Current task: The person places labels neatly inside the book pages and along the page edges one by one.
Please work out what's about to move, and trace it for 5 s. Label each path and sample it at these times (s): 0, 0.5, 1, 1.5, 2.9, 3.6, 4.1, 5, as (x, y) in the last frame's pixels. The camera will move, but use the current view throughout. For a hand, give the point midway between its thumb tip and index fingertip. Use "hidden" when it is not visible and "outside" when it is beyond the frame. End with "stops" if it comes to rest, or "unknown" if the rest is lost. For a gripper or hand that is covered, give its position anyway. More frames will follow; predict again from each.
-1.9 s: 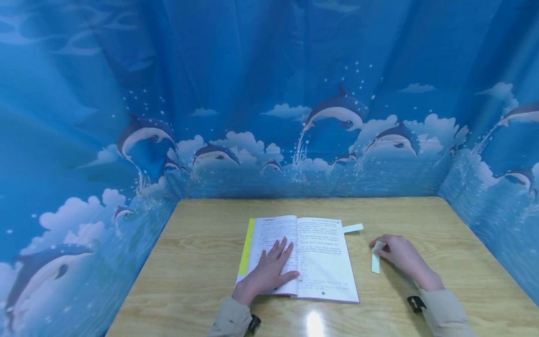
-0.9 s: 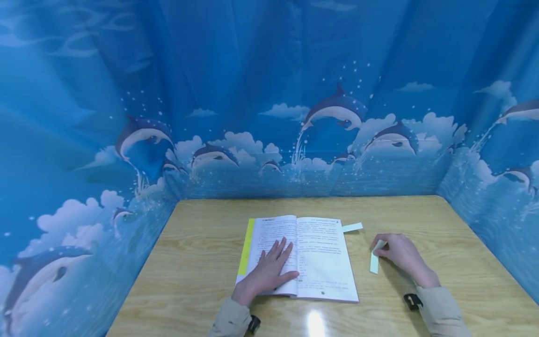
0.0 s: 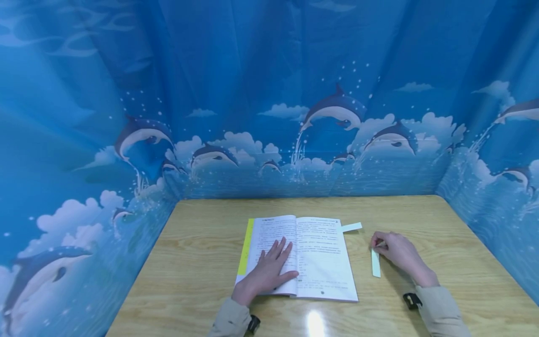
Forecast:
pale green label strip: (380, 246) (379, 246) (380, 246) (383, 245) (388, 239) (383, 240) (373, 239) (351, 239)
right hand: (373, 249) (373, 253) (374, 253) (377, 250) (378, 244) (370, 240) (363, 239) (345, 239)

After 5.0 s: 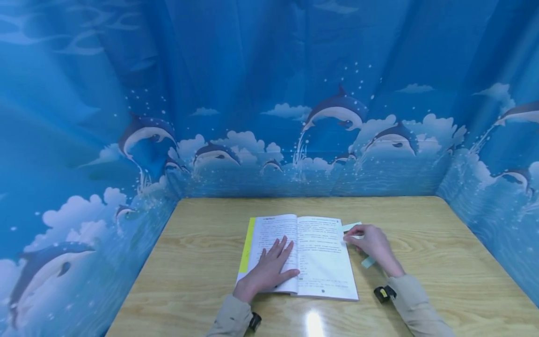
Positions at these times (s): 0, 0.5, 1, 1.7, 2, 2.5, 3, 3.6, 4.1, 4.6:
right hand: (346, 238) (343, 241) (344, 241) (345, 244) (352, 241) (371, 246) (369, 260) (371, 256) (375, 255) (375, 251)

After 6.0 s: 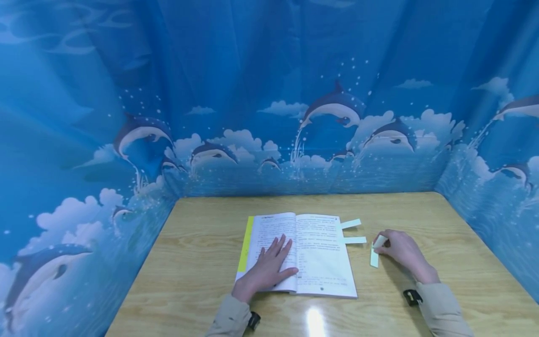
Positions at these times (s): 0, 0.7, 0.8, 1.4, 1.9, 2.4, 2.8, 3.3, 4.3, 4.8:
pale green label strip: (380, 242) (381, 241) (381, 241) (379, 242) (377, 242) (380, 241) (382, 239) (384, 241) (385, 236) (389, 232)
right hand: (376, 249) (378, 247) (379, 247) (377, 246) (376, 251) (380, 249) (381, 246) (380, 245) (380, 241) (381, 236)

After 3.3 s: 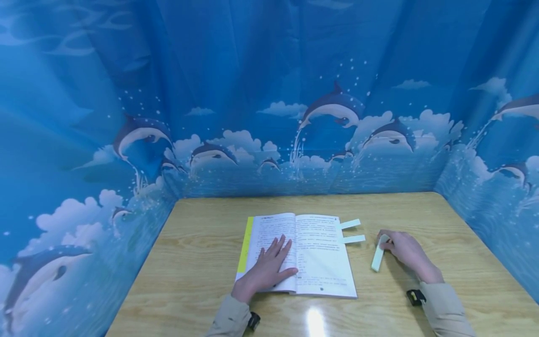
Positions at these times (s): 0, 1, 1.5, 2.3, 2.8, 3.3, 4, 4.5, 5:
pale green label strip: (383, 241) (385, 236) (388, 232) (388, 230) (380, 228) (363, 237) (346, 254) stops
right hand: (380, 245) (380, 241) (380, 236) (379, 226) (370, 224) (351, 237) (344, 252) stops

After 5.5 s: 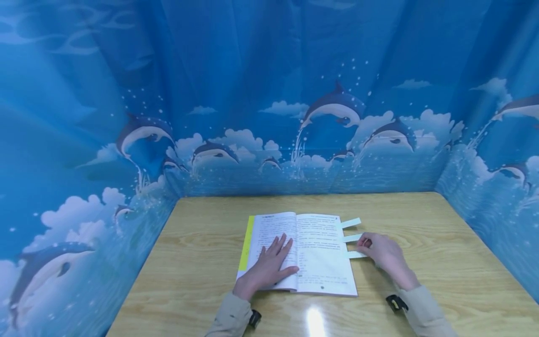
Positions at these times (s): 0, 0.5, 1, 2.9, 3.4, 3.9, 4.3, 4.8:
right hand: (358, 251) (376, 243) (375, 255) stops

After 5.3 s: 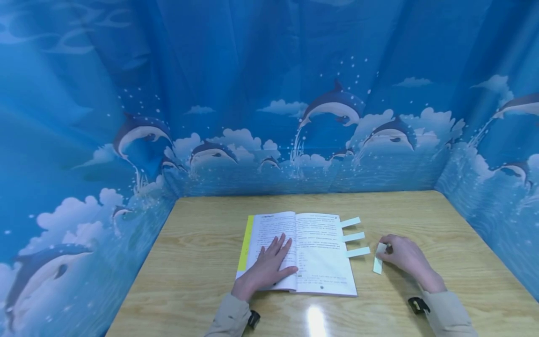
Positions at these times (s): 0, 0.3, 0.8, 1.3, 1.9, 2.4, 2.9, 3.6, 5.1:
pale green sticky label pad: (378, 264) (377, 264) (379, 263) (379, 264) (379, 264) (379, 265) (379, 269) (379, 274) (390, 264)
pale green label strip: (382, 248) (381, 250) (385, 247) (385, 248) (386, 246) (386, 246) (384, 247) (375, 248) (389, 236)

